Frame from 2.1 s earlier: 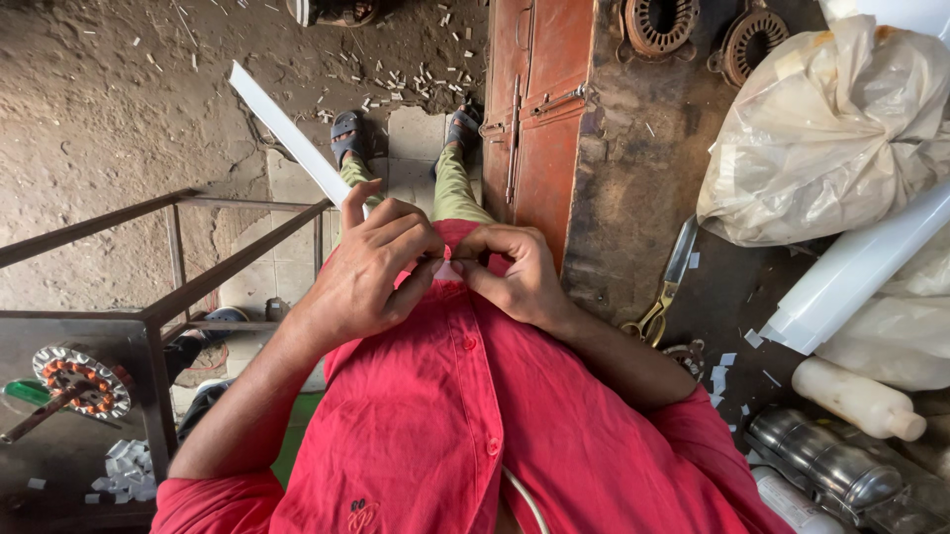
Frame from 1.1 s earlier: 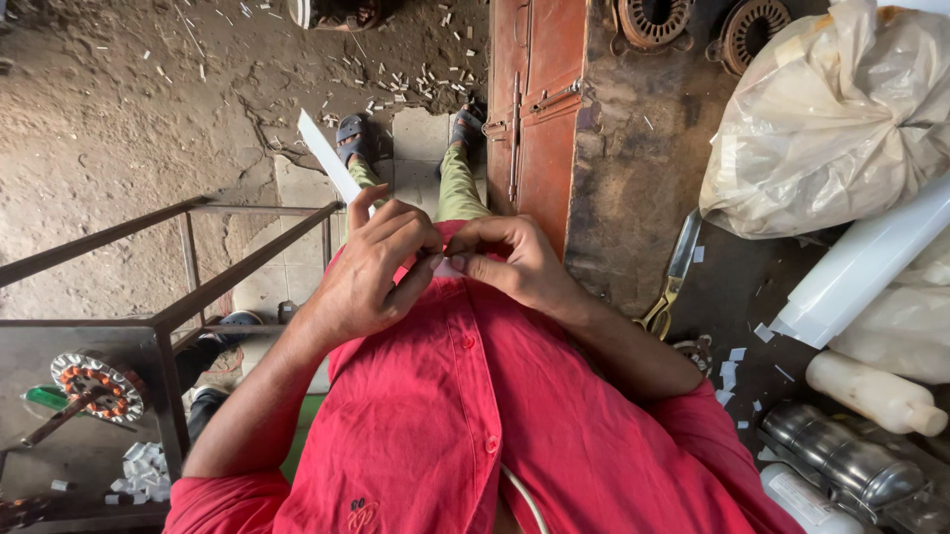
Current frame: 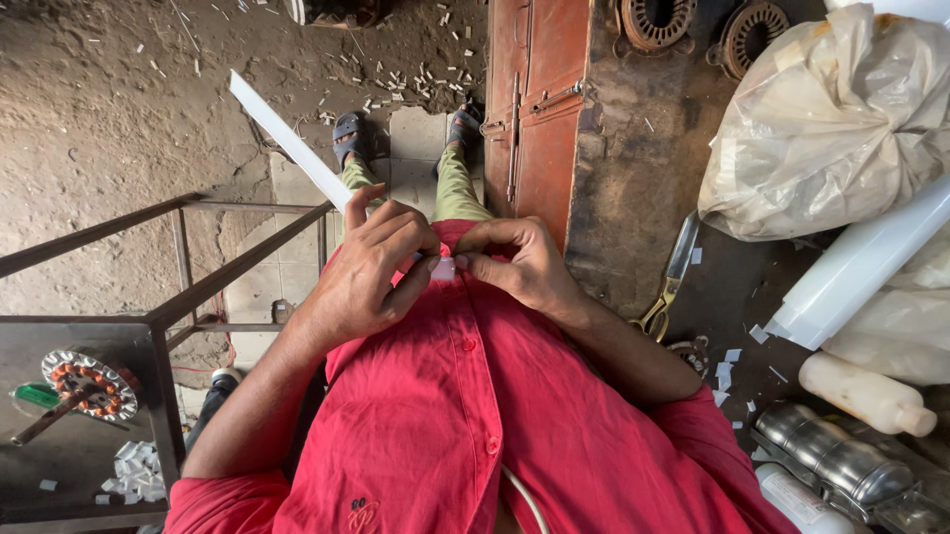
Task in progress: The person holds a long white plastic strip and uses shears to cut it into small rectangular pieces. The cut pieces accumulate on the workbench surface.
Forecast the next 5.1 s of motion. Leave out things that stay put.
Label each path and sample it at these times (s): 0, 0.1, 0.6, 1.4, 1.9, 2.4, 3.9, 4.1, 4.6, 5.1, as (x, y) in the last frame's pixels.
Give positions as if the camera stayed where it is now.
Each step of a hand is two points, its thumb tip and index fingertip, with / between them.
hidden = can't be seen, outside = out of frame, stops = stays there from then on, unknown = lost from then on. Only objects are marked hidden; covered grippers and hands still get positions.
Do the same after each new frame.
long white plastic strip: (300, 148) (297, 148) (302, 149) (331, 162) (311, 169) (317, 160) (468, 209) (468, 213) (432, 231) (430, 239)
left hand: (430, 262)/(432, 254) (432, 262)/(433, 254) (430, 260)/(433, 249) (430, 262)/(431, 249) (433, 262)/(434, 250) (435, 265)/(435, 250) (401, 247)/(402, 230) (404, 251)/(399, 244) (302, 235)/(297, 237) (245, 255)/(219, 237)
right hand: (462, 262)/(456, 255) (463, 263)/(457, 255) (458, 260)/(454, 253) (460, 259)/(454, 252) (458, 258)/(451, 256) (456, 259)/(450, 260) (418, 232)/(415, 225) (426, 233)/(415, 223) (441, 230)/(428, 232) (435, 232)/(435, 233)

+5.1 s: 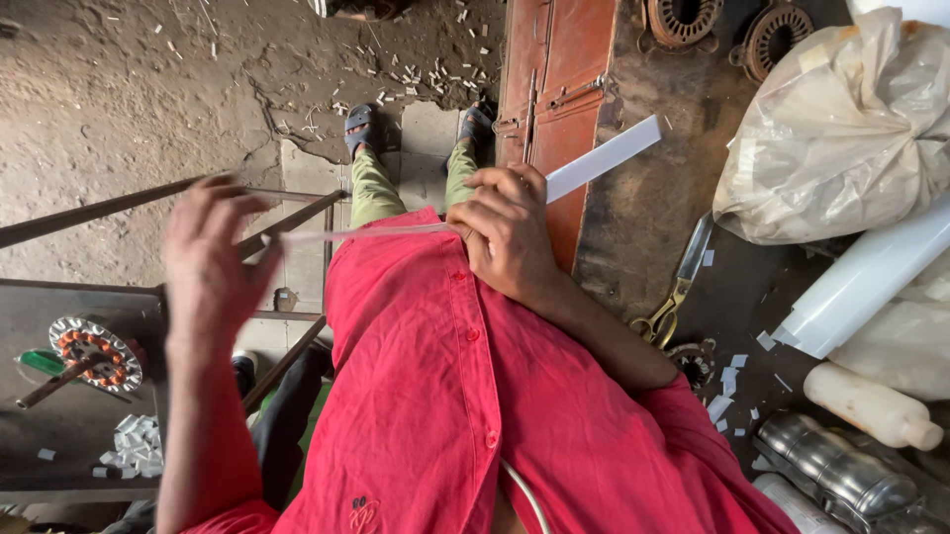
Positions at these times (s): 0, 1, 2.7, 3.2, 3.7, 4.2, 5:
long white plastic strip: (453, 225) (552, 209) (771, 144) (782, 153) (600, 176) (497, 247) (598, 236)
roll of white plastic sheet: (871, 273) (871, 273) hidden outside stops
left hand: (274, 232)/(251, 213) (350, 280)/(346, 272) (719, 123)/(713, 120) (653, 159)/(654, 155) (518, 195)/(526, 187) (613, 242)/(615, 232) (569, 234)/(572, 230)
right hand: (458, 220)/(458, 221) (675, 176)/(677, 175) unknown

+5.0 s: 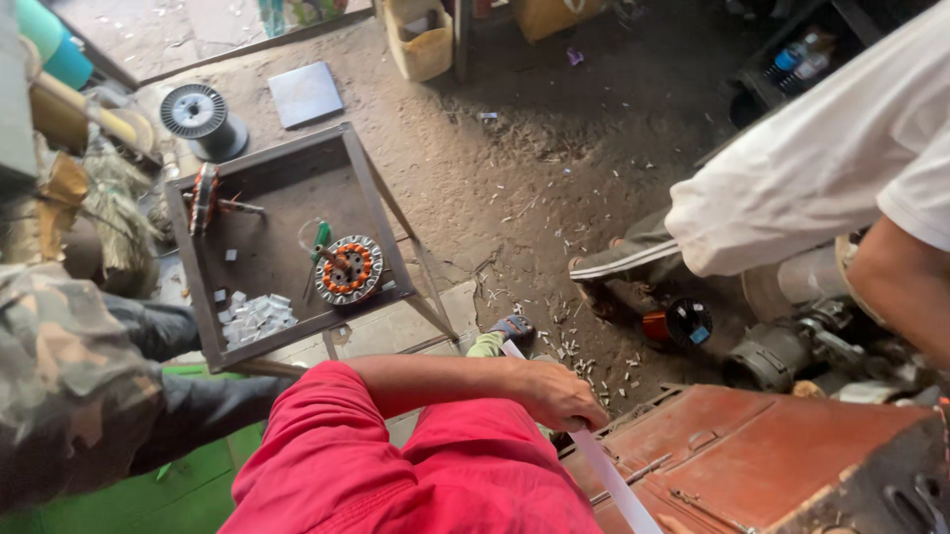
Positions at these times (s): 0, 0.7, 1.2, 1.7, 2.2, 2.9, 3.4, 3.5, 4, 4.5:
long white plastic strip: (594, 452) (692, 533) (718, 524) (773, 519) (704, 470) (708, 458) outside (749, 511) (755, 509) (727, 495)
small white plastic rectangle: outside outside outside outside outside outside (644, 471) (641, 457) (630, 392) (611, 384)
left hand: (578, 430)/(580, 430) (606, 344)/(616, 326) (615, 402)/(617, 402) (686, 401)/(688, 398) (651, 353)/(654, 349) (629, 346)/(633, 342) (693, 425)/(691, 418) (678, 404)/(675, 396) (648, 392)/(656, 391) (632, 383)/(639, 376)
right hand: (673, 491)/(673, 484) outside outside outside (704, 520)/outside (681, 515)/outside (654, 496)/(676, 487) (664, 495)/(685, 487) (660, 415)/(665, 414) (653, 462)/(671, 458)

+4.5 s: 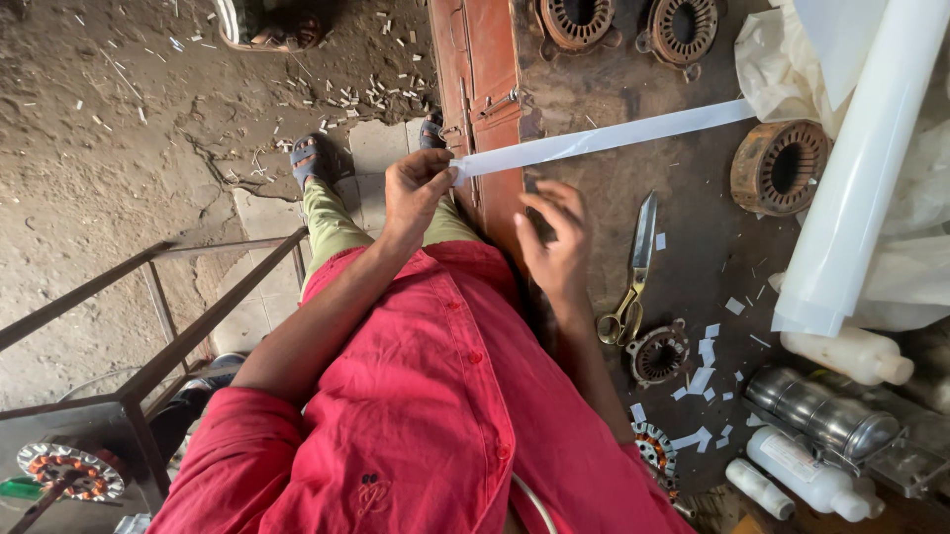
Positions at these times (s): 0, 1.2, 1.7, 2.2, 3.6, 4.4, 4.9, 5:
long white plastic strip: (606, 138) (601, 134) (605, 132) (605, 131) (552, 147) stops
brass-handled shears: (637, 277) (592, 290) (482, 229) (479, 226) (614, 196) stops
small rusty stator with four lugs: (658, 356) (658, 356) (658, 356) (658, 356) (650, 384) (565, 223) stops
small white plastic rectangle: (457, 172) (458, 151) (460, 149) (462, 150) (748, 453) (593, 256) (592, 247) (590, 246)
left hand: (452, 169)/(451, 153) (455, 153)/(455, 138) (457, 149)/(456, 136) (458, 150)/(459, 138) (678, 412)/(692, 404) (620, 229)/(601, 241) (611, 215)/(592, 225) (604, 218)/(601, 216)
right hand: (521, 218)/(526, 199) (615, 327)/(583, 329) (501, 265)/(496, 285) (472, 261)/(488, 281) (748, 458)/(760, 463) (599, 269)/(610, 264) (600, 257)/(608, 258) (603, 256)/(608, 257)

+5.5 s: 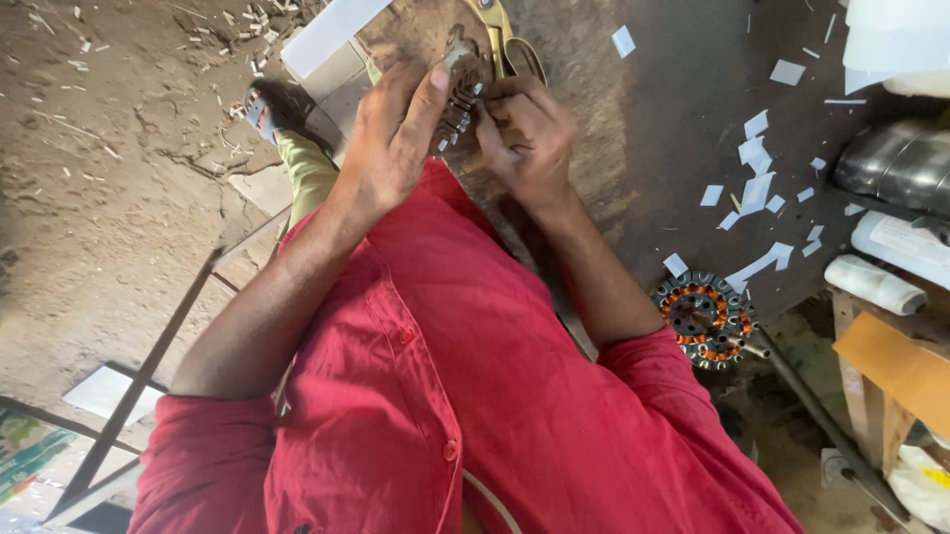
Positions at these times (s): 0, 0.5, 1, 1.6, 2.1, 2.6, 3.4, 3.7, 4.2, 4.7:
long white plastic strip: (341, 21) (341, 21) (341, 21) (341, 21) (341, 21) (341, 21) (341, 21) (341, 21) (341, 21) outside
brass-handled shears: (493, 15) (493, 15) (493, 15) (493, 15) (493, 15) (493, 15) (493, 15) (493, 15) outside (455, 101)
small rusty stator with four lugs: (459, 83) (457, 92) (465, 94) (484, 113) (498, 114) (489, 119) outside outside stops
small white plastic rectangle: (477, 89) (474, 90) (479, 90) (456, 121) (464, 120) (537, 134) (646, 155) (564, 139) (326, 85) (294, 100)
left hand: (437, 96)/(445, 59) (434, 88)/(442, 75) (436, 86)/(444, 75) (490, 145)/(442, 84) (474, 141)/(439, 91) (470, 155)/(450, 115) (637, 17)/outside (597, 109)/(594, 50) (333, 91)/(335, 78) (295, 105)/(285, 85)
right hand: (482, 110)/(494, 111) (475, 121)/(482, 110) (480, 113)/(498, 92) (486, 138)/(514, 94) (494, 129)/(502, 106) (483, 137)/(492, 112) (660, 158)/(673, 155) (582, 133)/(588, 120) (504, 95)/(500, 37) (448, 153)/(474, 166)

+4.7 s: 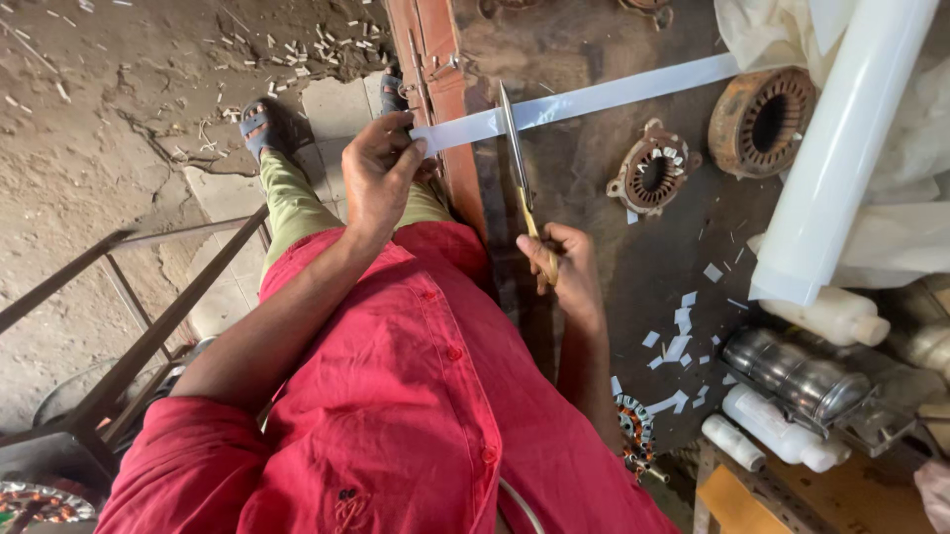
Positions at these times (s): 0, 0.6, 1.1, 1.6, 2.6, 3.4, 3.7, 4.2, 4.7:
long white plastic strip: (579, 102) (577, 109) (584, 104) (586, 102) (652, 86) (589, 103) (586, 101) (591, 102) (605, 96)
brass-handled shears: (525, 200) (524, 206) (476, 235) (461, 228) (549, 227) (498, 220) (501, 257) (469, 232) (470, 233)
small white plastic rectangle: (420, 141) (434, 145) (434, 137) (431, 139) (559, 130) (440, 137) (441, 136) (439, 136) (470, 138)
left hand: (420, 145)/(418, 127) (432, 145)/(427, 133) (430, 137)/(427, 123) (426, 139)/(423, 128) (541, 115)/(556, 106) (434, 135)/(430, 127) (434, 135)/(430, 125) (435, 136)/(433, 126) (477, 136)/(475, 123)
right hand: (525, 238)/(535, 255) (526, 249)/(522, 264) (505, 279)/(490, 293) (459, 268)/(478, 285) (559, 274)/(560, 293) (504, 255)/(503, 277) (529, 294)/(510, 301) (480, 264)/(479, 284) (470, 268)/(485, 286)

